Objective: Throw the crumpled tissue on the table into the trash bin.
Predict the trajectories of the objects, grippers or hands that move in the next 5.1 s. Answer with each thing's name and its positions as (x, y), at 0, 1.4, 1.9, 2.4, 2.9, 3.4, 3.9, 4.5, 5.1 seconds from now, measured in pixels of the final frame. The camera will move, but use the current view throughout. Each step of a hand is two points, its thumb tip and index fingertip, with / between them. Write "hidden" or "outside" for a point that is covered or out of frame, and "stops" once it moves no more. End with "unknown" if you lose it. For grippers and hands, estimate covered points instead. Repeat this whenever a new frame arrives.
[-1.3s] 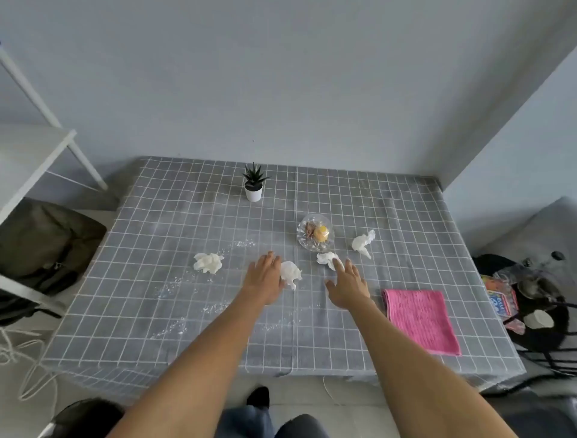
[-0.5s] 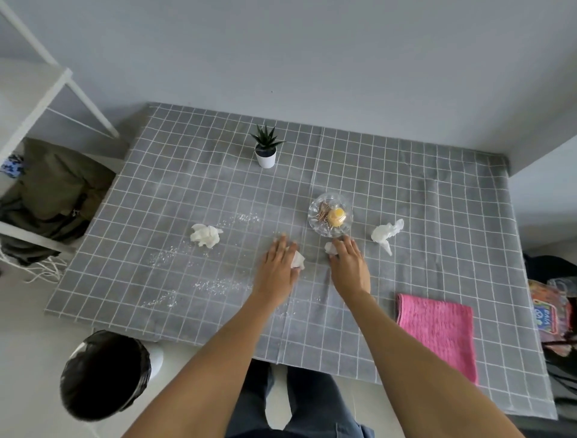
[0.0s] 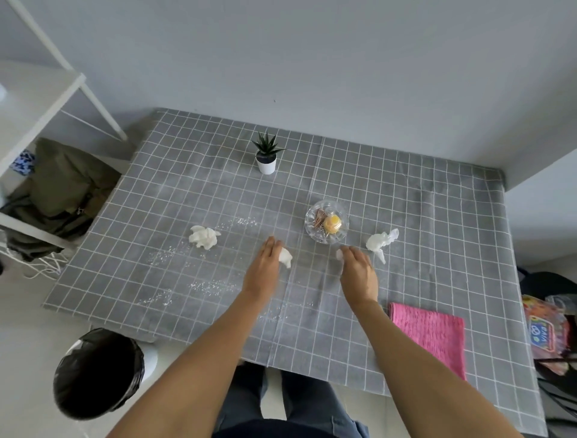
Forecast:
crumpled white tissue: (204, 237) (198, 232) (180, 250) hidden hidden hidden hidden (20, 390) hidden
crumpled white tissue: (380, 242) (332, 260) (257, 248) (155, 266) (45, 335) outside (26, 377) hidden hidden
left hand: (274, 261)/(278, 237) (214, 237)/(217, 226) (198, 257)/(196, 240) (93, 327)/(83, 301) outside outside outside (24, 384)/outside outside
right hand: (354, 270)/(344, 251) (328, 273)/(325, 258) (252, 265)/(245, 246) (166, 284)/(145, 270) (65, 349)/(39, 340) (11, 388)/outside (27, 388)/(17, 376) (60, 371)/(53, 350) (18, 376)/(17, 352)

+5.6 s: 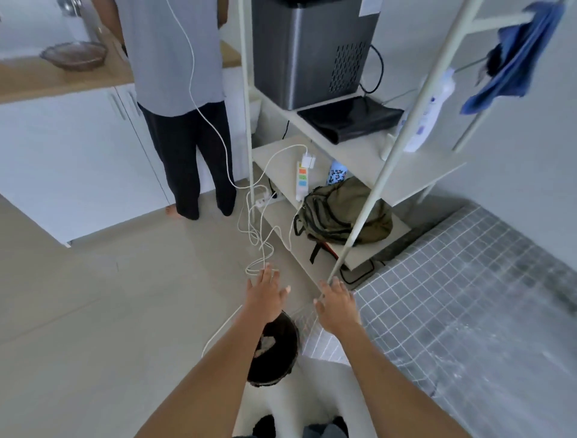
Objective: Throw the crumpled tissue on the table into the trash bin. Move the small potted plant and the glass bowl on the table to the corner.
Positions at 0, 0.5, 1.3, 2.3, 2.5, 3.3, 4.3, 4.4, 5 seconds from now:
small plant in white pot: outside outside outside outside outside outside (467, 247) stops
glass bowl with ornaments: outside outside outside outside outside outside (520, 266) (509, 258) (489, 239)
left hand: (286, 285)/(277, 267) (392, 278)/(378, 251) outside outside outside outside (469, 257)/(457, 228) (467, 255)/(455, 227) (474, 257)/(459, 238)
right hand: (317, 297)/(323, 275) (436, 311)/(445, 284) outside outside outside outside (499, 272)/(534, 250) (489, 263)/(522, 241) (471, 250)/(500, 228)

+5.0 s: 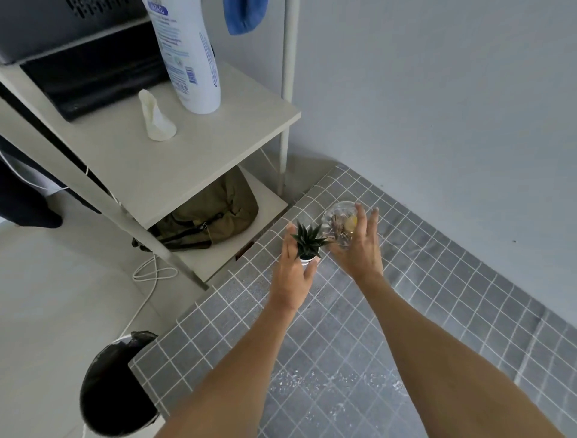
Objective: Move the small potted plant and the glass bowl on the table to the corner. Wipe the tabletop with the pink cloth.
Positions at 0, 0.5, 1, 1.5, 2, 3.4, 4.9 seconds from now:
left hand: (317, 259)/(300, 233) (313, 274)/(282, 236) (336, 341)/(321, 301) outside outside outside outside
right hand: (322, 243)/(357, 205) (347, 249)/(379, 219) (401, 365)/(425, 333) outside outside outside outside

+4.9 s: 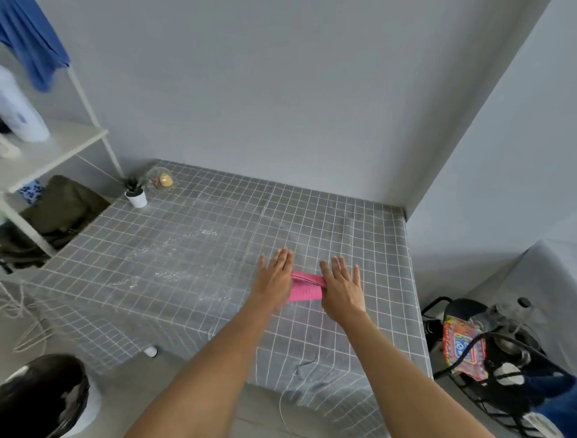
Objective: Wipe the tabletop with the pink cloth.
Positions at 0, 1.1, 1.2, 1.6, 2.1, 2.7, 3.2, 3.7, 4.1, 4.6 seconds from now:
pink cloth: (306, 286) (123, 270) (124, 263) (155, 218) (162, 235) (154, 240) (160, 245) (186, 251) (148, 252) (173, 260)
left hand: (288, 274)/(289, 246) (92, 264)/(94, 237) (96, 260)/(97, 232) (130, 212)/(134, 193) (133, 247)/(141, 227) (113, 236)/(121, 217) (113, 226)/(122, 214) (114, 226)/(121, 213) (96, 240)/(106, 227) (95, 239)/(106, 227)
right hand: (325, 282)/(324, 255) (132, 263)/(136, 239) (134, 258)/(137, 234) (166, 212)/(163, 195) (164, 247)/(165, 231) (137, 233)/(156, 219) (138, 232)/(156, 218) (170, 239)/(186, 225) (130, 241)/(145, 225) (158, 249)/(171, 233)

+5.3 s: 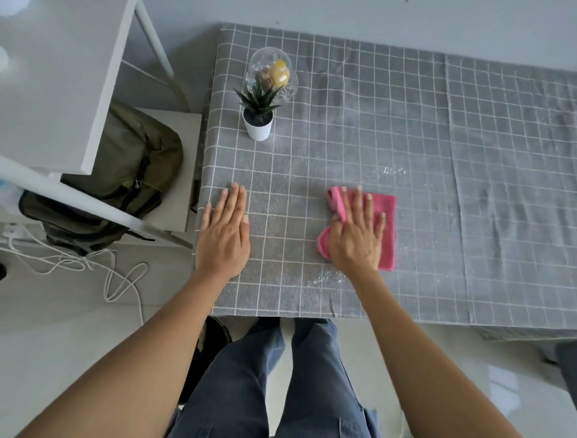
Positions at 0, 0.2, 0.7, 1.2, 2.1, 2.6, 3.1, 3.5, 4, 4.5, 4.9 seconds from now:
pink cloth: (360, 228) (364, 231) (327, 231) (298, 230) (292, 229) (350, 225) (344, 218) (316, 215) (343, 193) (345, 185) (307, 191)
left hand: (243, 216)/(239, 188) (242, 216)/(237, 188) (242, 217)/(238, 188) (243, 218)/(238, 188) (243, 217)/(238, 189) (241, 216)/(235, 187) (241, 216)/(235, 186) (247, 193)/(241, 167) (244, 175)/(238, 149) stops
right hand: (339, 217)/(350, 187) (341, 219)/(355, 189) (306, 223)/(312, 191) (274, 222)/(280, 189) (267, 226)/(267, 194) (326, 213)/(337, 183) (323, 207)/(335, 179) (292, 206)/(299, 174) (318, 180)/(330, 152) (323, 174)/(335, 147) (281, 185)/(282, 157)

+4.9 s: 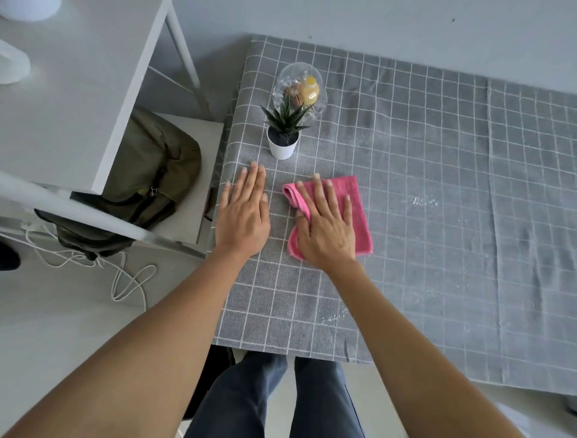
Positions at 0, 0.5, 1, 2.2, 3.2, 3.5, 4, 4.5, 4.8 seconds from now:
pink cloth: (328, 218) (327, 188) (331, 181) (384, 256) (313, 307) (381, 313) (310, 309) (370, 316) (309, 305)
left hand: (262, 195)/(258, 166) (261, 194)/(256, 165) (261, 195)/(256, 165) (268, 246)/(265, 213) (261, 277)/(259, 242) (258, 276)/(257, 241) (251, 286)/(251, 250) stops
right hand: (301, 209)/(304, 179) (300, 181)/(301, 151) (304, 177)/(301, 148) (360, 241)/(375, 212) (286, 299)/(295, 262) (356, 297)/(368, 265) (281, 304)/(288, 266) (343, 299)/(362, 265) (278, 297)/(291, 262)

